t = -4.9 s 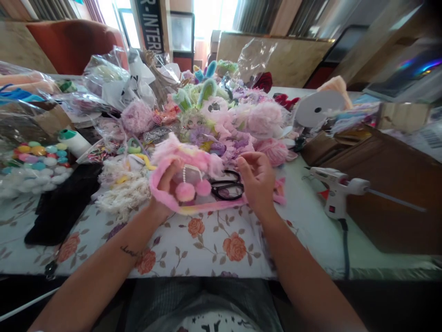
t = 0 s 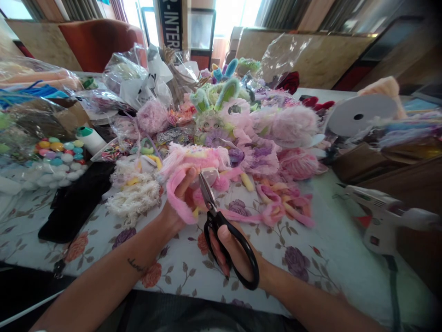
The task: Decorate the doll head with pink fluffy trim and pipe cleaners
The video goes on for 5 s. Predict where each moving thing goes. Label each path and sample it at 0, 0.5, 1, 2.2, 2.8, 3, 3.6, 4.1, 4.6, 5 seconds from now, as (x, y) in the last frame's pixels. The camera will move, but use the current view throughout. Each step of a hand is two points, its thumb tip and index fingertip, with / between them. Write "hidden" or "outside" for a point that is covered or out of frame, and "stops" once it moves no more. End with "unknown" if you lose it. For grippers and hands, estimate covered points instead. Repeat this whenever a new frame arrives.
left hand: (195, 168)/(192, 181) (194, 169)/(190, 179) (197, 168)/(192, 179) (193, 167)/(195, 171) stops
right hand: (219, 224)/(217, 252) (219, 224)/(217, 254) (218, 225)/(219, 254) (223, 218)/(229, 250) (220, 221)/(232, 252) (220, 223)/(232, 254) (218, 223)/(231, 249) stops

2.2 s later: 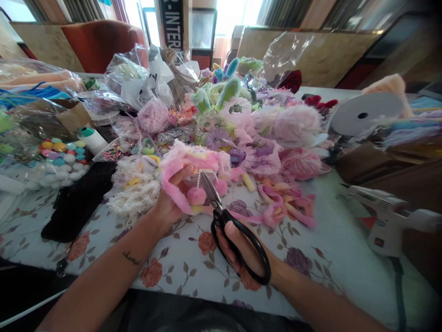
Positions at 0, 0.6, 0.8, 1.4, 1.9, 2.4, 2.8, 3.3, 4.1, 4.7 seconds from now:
doll head with pink fluffy trim and pom-poms: (195, 172) (195, 172) (196, 171) (196, 172) (196, 172) (196, 172) (195, 172) (186, 166) (158, 149) (188, 166)
black-handled scissors: (226, 221) (225, 220) (226, 221) (226, 220) (225, 221) (226, 220) (226, 220) (262, 208) (285, 243) (266, 228)
left hand: (194, 167)/(196, 171) (193, 167)/(199, 171) (194, 168)/(196, 172) (197, 169)/(198, 170) (196, 168)/(195, 172) (195, 168)/(195, 172) (195, 167)/(198, 171) (182, 156)/(182, 158) (136, 140)/(156, 138) (177, 157)/(186, 155)
right hand: (223, 219)/(230, 250) (221, 222)/(233, 252) (220, 223)/(233, 254) (219, 224)/(232, 249) (221, 225)/(232, 251) (221, 224)/(231, 251) (220, 223)/(230, 250) (254, 211)/(264, 215) (294, 244)/(284, 242) (267, 231)/(264, 229)

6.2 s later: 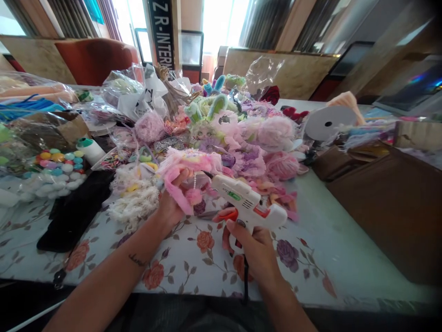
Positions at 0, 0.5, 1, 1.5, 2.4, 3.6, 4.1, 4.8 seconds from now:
right hand: (225, 216)/(218, 217) (223, 217)/(221, 226) (222, 218)/(221, 227) (222, 218)/(223, 226) (224, 218)/(224, 230) (224, 219)/(225, 233) stops

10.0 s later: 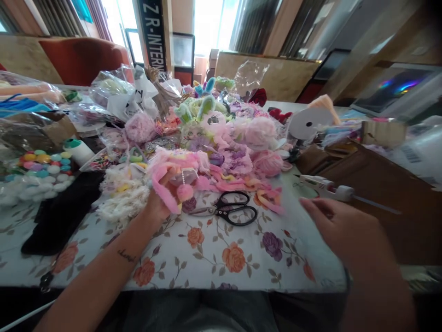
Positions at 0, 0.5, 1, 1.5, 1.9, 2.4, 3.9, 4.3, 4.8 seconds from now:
doll head with pink fluffy trim and pom-poms: (180, 173) (175, 167) (177, 167) (180, 169) (183, 170) (184, 171) (188, 180) (193, 182) (193, 182)
left hand: (178, 166)/(178, 168) (179, 174)/(178, 178) (175, 172)/(179, 174) (174, 167)/(180, 169) (179, 170)/(178, 174) (180, 171)/(181, 171) (184, 169)/(190, 169) (189, 172)/(193, 171) (189, 173)/(193, 173)
right hand: (298, 204)/(302, 214) (163, 193)/(180, 189) (180, 181)/(189, 175) (183, 188)/(185, 184) (187, 191)/(185, 188) (193, 188)/(189, 187) (197, 181)/(207, 189) (203, 182)/(213, 192) (203, 182)/(209, 193)

